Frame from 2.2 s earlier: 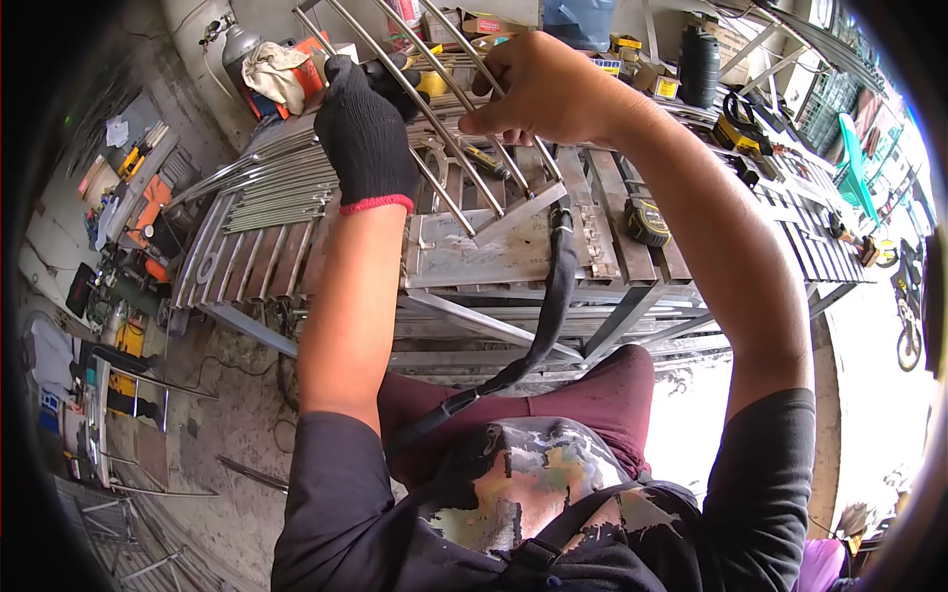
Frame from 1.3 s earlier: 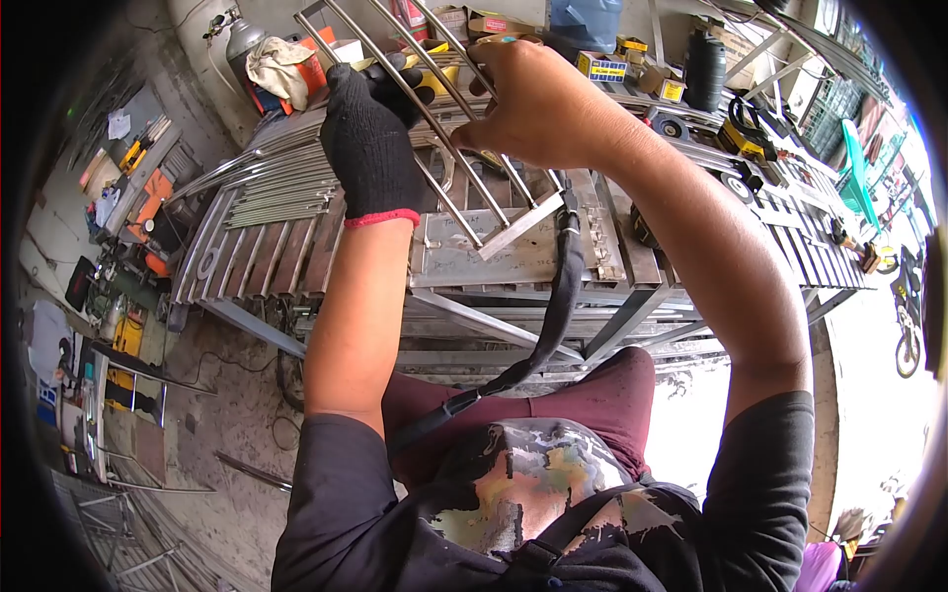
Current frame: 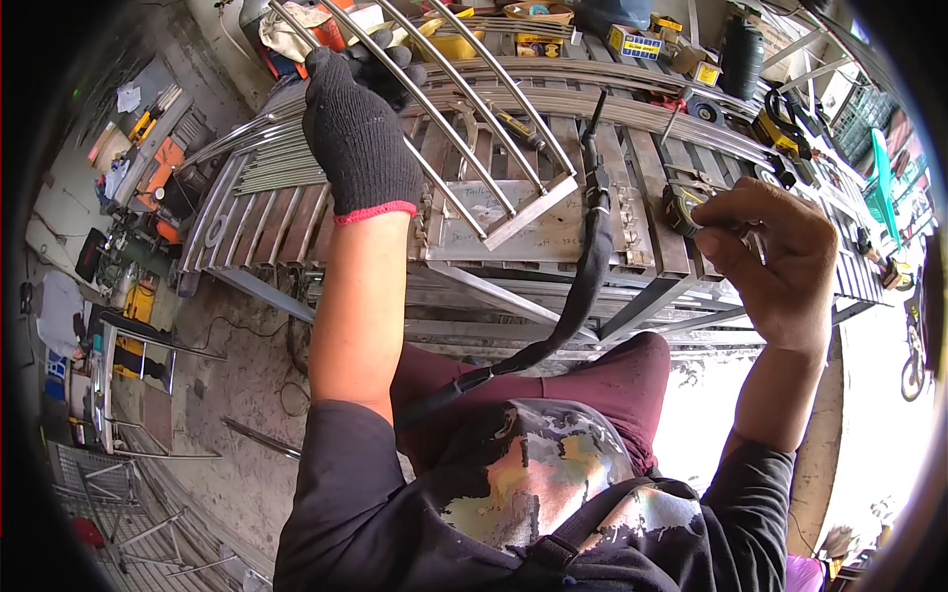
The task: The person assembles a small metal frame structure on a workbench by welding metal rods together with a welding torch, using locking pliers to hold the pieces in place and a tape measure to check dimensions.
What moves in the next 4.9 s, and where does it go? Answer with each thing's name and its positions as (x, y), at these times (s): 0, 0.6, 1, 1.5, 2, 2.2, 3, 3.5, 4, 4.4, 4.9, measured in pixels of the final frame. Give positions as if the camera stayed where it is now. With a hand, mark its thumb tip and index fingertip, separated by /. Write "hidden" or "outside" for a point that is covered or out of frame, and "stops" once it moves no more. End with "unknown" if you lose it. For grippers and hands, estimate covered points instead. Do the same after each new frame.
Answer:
curved steel rod frame: (437, 101) (436, 89) (438, 86) (442, 84) (366, 183) (371, 180) (378, 174) (405, 150) (411, 150) (404, 149) (400, 150)
black TIG welding torch: (592, 163) (592, 163) (592, 163) (592, 163) (592, 163) (588, 180) (626, 208) (615, 257) (578, 270) stops
left hand: (318, 58)/(379, 42) (310, 45)/(371, 31) (304, 44)/(368, 23) (295, 42)/(364, 24) (301, 188)/(334, 170) (312, 184)/(340, 171) (333, 170)/(339, 159) (391, 138)/(376, 120) (377, 135)/(384, 122) (373, 141)/(376, 132) (369, 145)/(367, 132)
right hand: (706, 231)/(703, 216) (703, 257)/(706, 240) (689, 259)/(692, 238) (692, 242)/(693, 225) (591, 201)/(644, 175) (584, 203)/(631, 164) (656, 264)/(684, 199) (642, 314)/(657, 261) (607, 318)/(614, 263) stops

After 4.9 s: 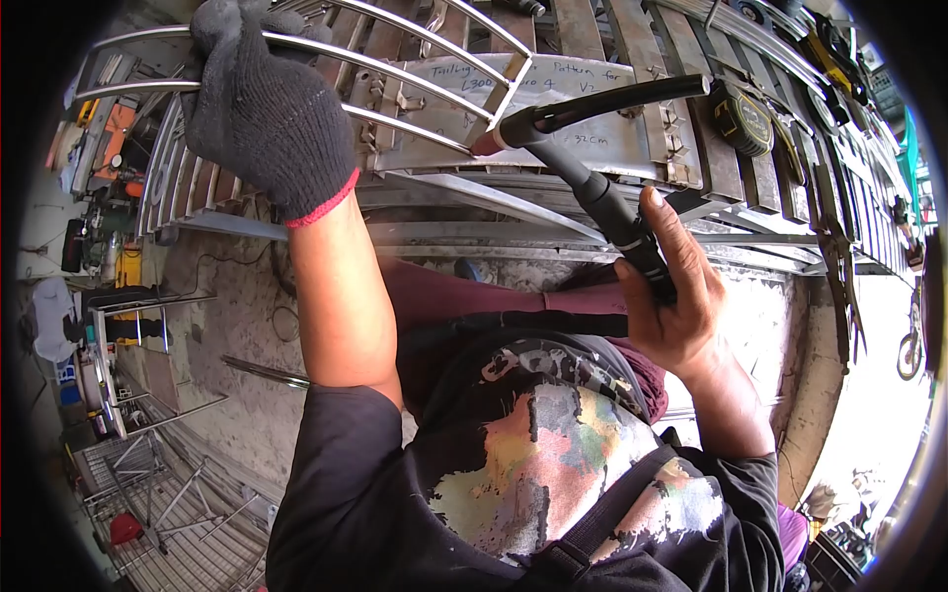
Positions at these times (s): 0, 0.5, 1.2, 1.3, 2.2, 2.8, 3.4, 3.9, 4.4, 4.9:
curved steel rod frame: (308, 28) (310, 28) (317, 38) (319, 38) (327, 28) (320, 29) (331, 26) (324, 28) (325, 26) (321, 35)
black TIG welding torch: (595, 194) (591, 197) (682, 167) (672, 172) (623, 177) (620, 178) (680, 158) (652, 153) (645, 154) (693, 154)
left hand: (254, 36)/(256, 19) (255, 34)/(254, 15) (206, 57)/(230, 22) (203, 57)/(225, 22) (212, 50)/(246, 8) (236, 42)/(233, 26) (240, 24)/(269, 0) (218, 32)/(256, 8) (224, 30)/(257, 0) (251, 24)/(246, 21)
right hand: (634, 261)/(655, 187) (624, 274)/(640, 198) (685, 248)/(746, 191) (681, 249)/(735, 190) (647, 245)/(677, 182) (642, 248)/(665, 183) (683, 237)/(739, 179) (667, 228)/(707, 165) (660, 229)/(692, 163) (692, 232)/(760, 182)

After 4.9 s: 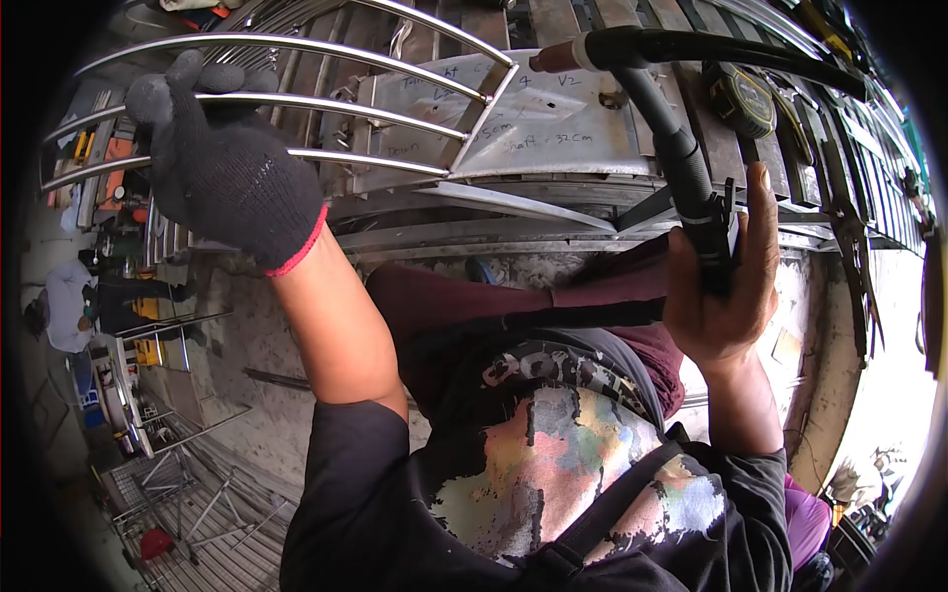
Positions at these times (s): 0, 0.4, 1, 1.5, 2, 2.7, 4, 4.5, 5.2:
curved steel rod frame: (273, 73) (265, 75) (202, 51) (202, 47) (215, 39) (147, 164) outside outside outside
black TIG welding torch: (677, 151) (698, 147) (697, 145) (698, 152) (730, 130) (681, 73) hidden (704, 99) (704, 99)
left hand: (199, 79)/(198, 72) (173, 90)/(204, 72) (152, 90)/(201, 73) (163, 93)/(201, 76) (156, 87)/(203, 69) (69, 261)/(77, 234) unknown
right hand: (687, 233)/(759, 174) (707, 231)/(773, 171) (706, 240)/(783, 183) (709, 247)/(792, 189) (736, 207)/(816, 141) (696, 102)/(727, 60) unknown

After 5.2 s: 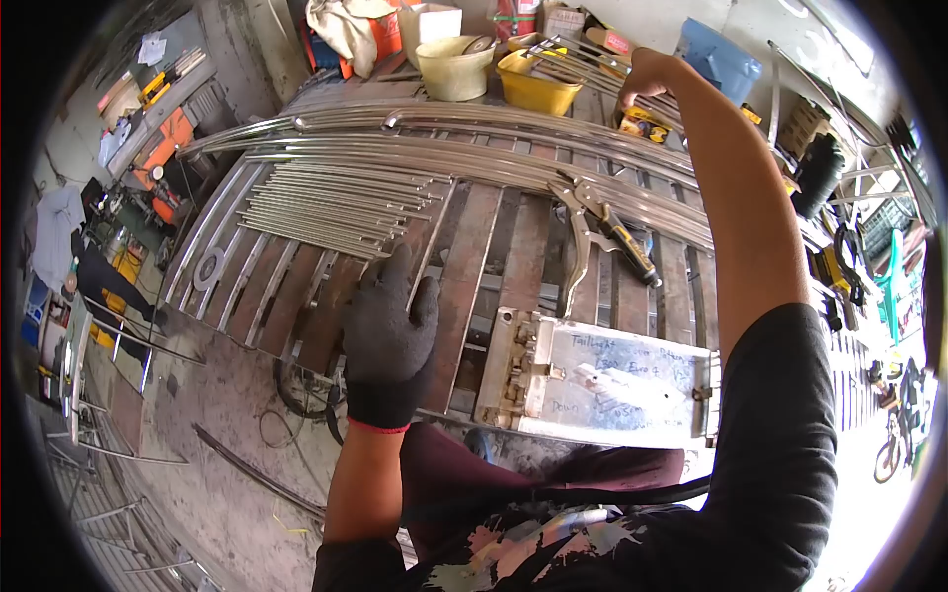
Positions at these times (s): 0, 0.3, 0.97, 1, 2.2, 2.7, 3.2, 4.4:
flat metal strip: hidden hidden hidden hidden (844, 303) (859, 319) (804, 491) (725, 449)
left hand: (427, 281)/(404, 248) (426, 280)/(404, 249) (449, 311)/(436, 273) (452, 312)/(435, 271) (458, 302)/(430, 270) (444, 297)/(419, 265) (596, 567)/(623, 518) (486, 384)/(487, 365)
right hand: (627, 103)/(641, 82) (612, 85)/(604, 75) (914, 272)/(909, 231) (918, 292)/(916, 253) (846, 319)/(849, 324) (864, 335)/(862, 340) (828, 495)/(833, 493) (726, 483)/(722, 487)

